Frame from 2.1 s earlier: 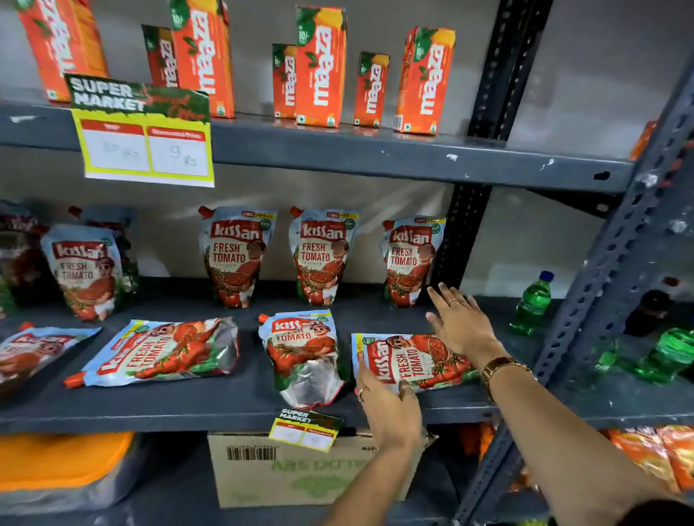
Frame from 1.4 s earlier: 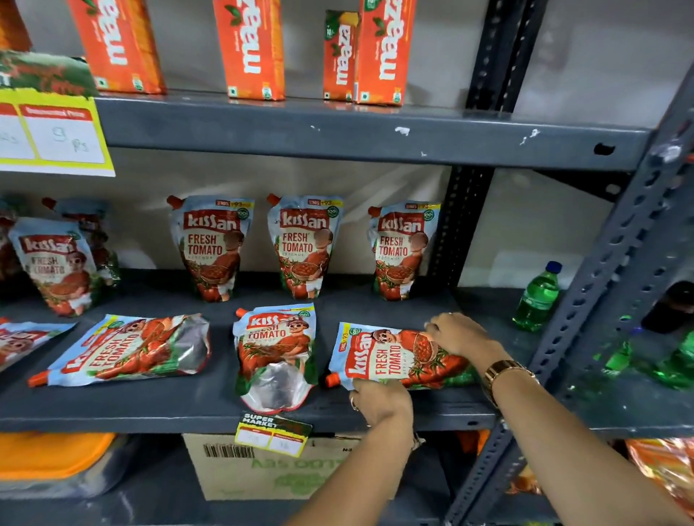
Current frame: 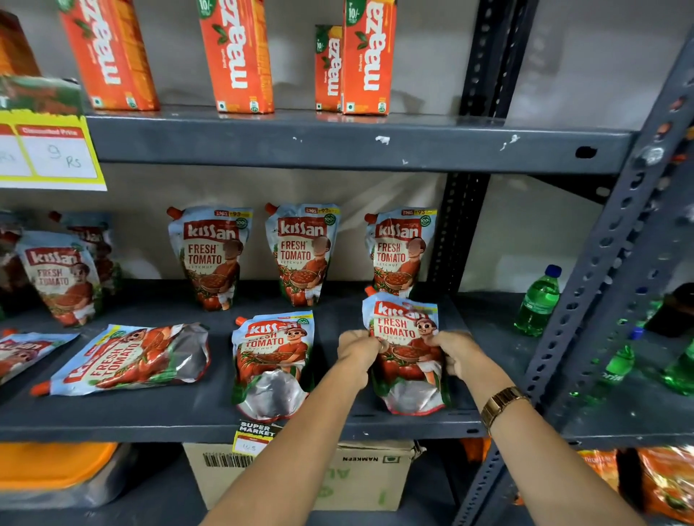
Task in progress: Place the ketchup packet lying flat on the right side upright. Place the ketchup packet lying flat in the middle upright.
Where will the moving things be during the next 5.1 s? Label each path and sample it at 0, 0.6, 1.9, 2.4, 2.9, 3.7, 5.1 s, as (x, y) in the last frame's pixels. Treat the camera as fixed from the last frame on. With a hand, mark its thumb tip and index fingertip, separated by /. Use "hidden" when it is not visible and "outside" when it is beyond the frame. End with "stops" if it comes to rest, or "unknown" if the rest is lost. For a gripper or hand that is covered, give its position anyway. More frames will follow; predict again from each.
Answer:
large Kissan ketchup pouch: (404, 349) (448, 327) (471, 334) stops
large Kissan ketchup pouch: (272, 362) (272, 362) (272, 362) (267, 362) (273, 351) (332, 324) (323, 329)
left hand: (385, 350)/(382, 339) (422, 356)/(416, 330) (247, 332)/(248, 319) (258, 359)/(246, 365) (264, 369)/(255, 357) (310, 363)/(303, 330) (103, 358)/(101, 350)
right hand: (424, 345)/(424, 339) (469, 338)/(474, 325) (328, 325)/(333, 307) (302, 346)/(311, 361) (309, 351)/(306, 353) (362, 352)/(359, 340) (184, 318)/(179, 307)

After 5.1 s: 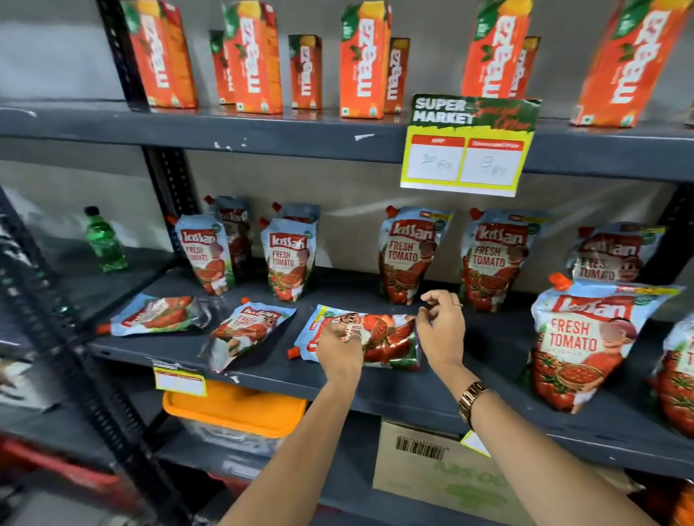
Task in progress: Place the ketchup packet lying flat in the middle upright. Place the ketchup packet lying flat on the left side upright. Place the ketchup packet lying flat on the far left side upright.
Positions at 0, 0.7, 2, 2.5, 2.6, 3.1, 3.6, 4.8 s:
large Kissan ketchup pouch: (363, 338) (363, 344) (361, 306) (361, 310) (362, 310) (368, 321) stops
small Kissan ketchup pouch: (245, 331) (245, 331) (245, 331) (245, 331) (245, 331) (245, 331) (245, 331) (261, 310)
left hand: (353, 336)/(348, 329) (341, 336)/(335, 343) (331, 336)/(334, 306) (329, 339)/(335, 308) (327, 339)/(331, 304) (257, 325)/(263, 308) (218, 313)/(219, 299) (233, 326)/(235, 309)
right hand: (423, 311)/(421, 300) (408, 321)/(409, 343) (362, 349)/(372, 322) (358, 354)/(377, 327) (363, 353)/(381, 324) (370, 334)/(380, 317) (281, 322)/(281, 309) (277, 324)/(285, 307)

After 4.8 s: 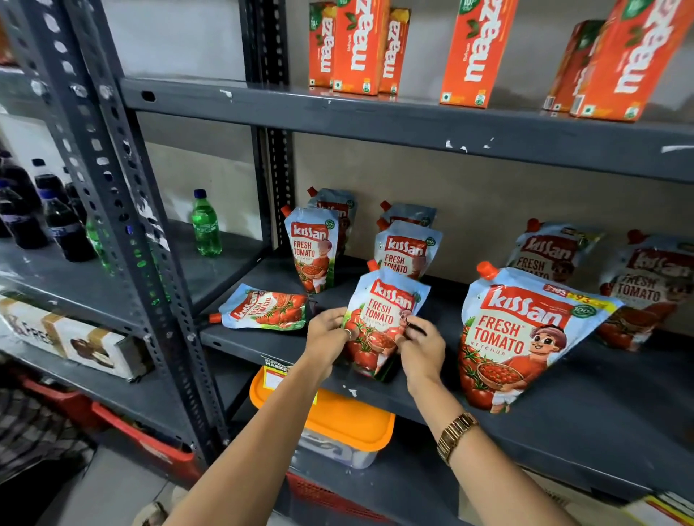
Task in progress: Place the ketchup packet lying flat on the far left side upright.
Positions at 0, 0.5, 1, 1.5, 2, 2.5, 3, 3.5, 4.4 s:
small Kissan ketchup pouch: (380, 320) (406, 317) (414, 312) stops
small Kissan ketchup pouch: (264, 308) (264, 308) (264, 308) (264, 308) (266, 310) (268, 311) (262, 293) (259, 279) (264, 283)
left hand: (352, 334)/(350, 316) (374, 340)/(375, 321) (312, 319)/(310, 306) (249, 329)/(246, 320) (254, 322)/(253, 320) (257, 310)/(247, 317) (237, 316)/(237, 299) (233, 300)/(231, 280) (221, 291)/(251, 291)
right hand: (398, 338)/(405, 320) (420, 342)/(423, 327) (371, 325)/(370, 317) (315, 301)/(316, 288) (297, 301)/(303, 305) (276, 307)/(280, 315) (262, 315)/(269, 306) (261, 309)/(277, 284) (268, 324)/(275, 316)

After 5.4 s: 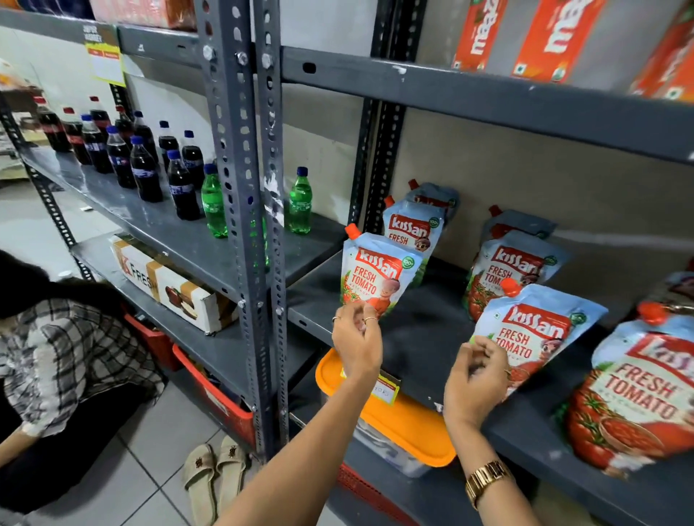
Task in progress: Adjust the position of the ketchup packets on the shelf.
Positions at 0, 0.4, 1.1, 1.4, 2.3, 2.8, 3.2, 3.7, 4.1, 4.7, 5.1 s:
large Kissan ketchup pouch: (640, 393) (640, 393) (640, 393) (640, 393) (640, 393) (649, 396) outside outside stops
small Kissan ketchup pouch: (529, 336) (529, 336) (476, 326) (488, 328) stops
left hand: (366, 303)/(365, 304) (434, 324)/(439, 322) (429, 329)/(435, 333) (441, 333)/(449, 336) (534, 381)/(533, 363) (575, 419)/(567, 394) (634, 449)/(621, 420) (668, 463)/(649, 426) outside outside outside
right hand: (466, 345)/(473, 336) (511, 366)/(538, 367) (459, 357)/(478, 351) (470, 358)/(490, 351) (635, 442)/(650, 451) (640, 448)/(668, 445) outside outside outside outside outside

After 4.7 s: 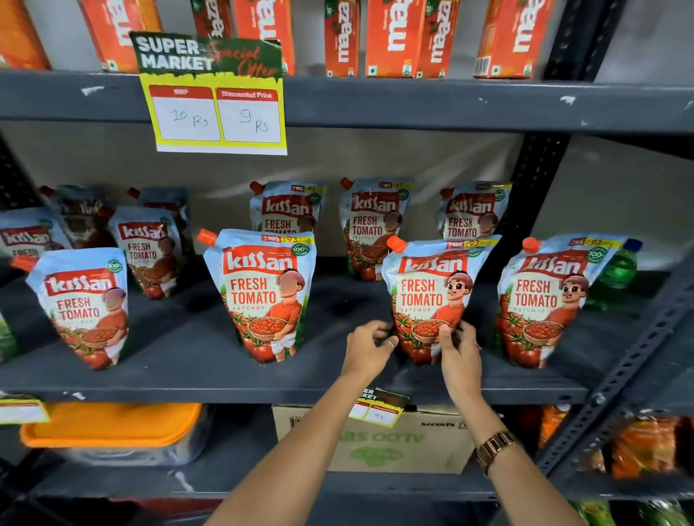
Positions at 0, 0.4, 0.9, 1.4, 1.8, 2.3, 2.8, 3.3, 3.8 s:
large Kissan ketchup pouch: (547, 299) (547, 299) (547, 299) (547, 299) (547, 299) (537, 299) (521, 301) (523, 301) (525, 294)
large Kissan ketchup pouch: (429, 297) (409, 300) (397, 300) stops
left hand: (394, 338)/(388, 325) (376, 342)/(372, 331) (363, 343)/(357, 324) (419, 344)/(419, 334) (471, 361)/(470, 343) (512, 351)/(490, 326) (484, 349)/(473, 333) (486, 355)/(472, 334) (412, 351)/(422, 321)
right hand: (443, 326)/(450, 320) (424, 327)/(430, 323) (412, 330)/(420, 322) (512, 348)/(516, 344) (556, 340)/(572, 334) (545, 336)/(549, 328) (527, 344)/(533, 332) (527, 343)/(533, 331) (489, 330)/(506, 312)

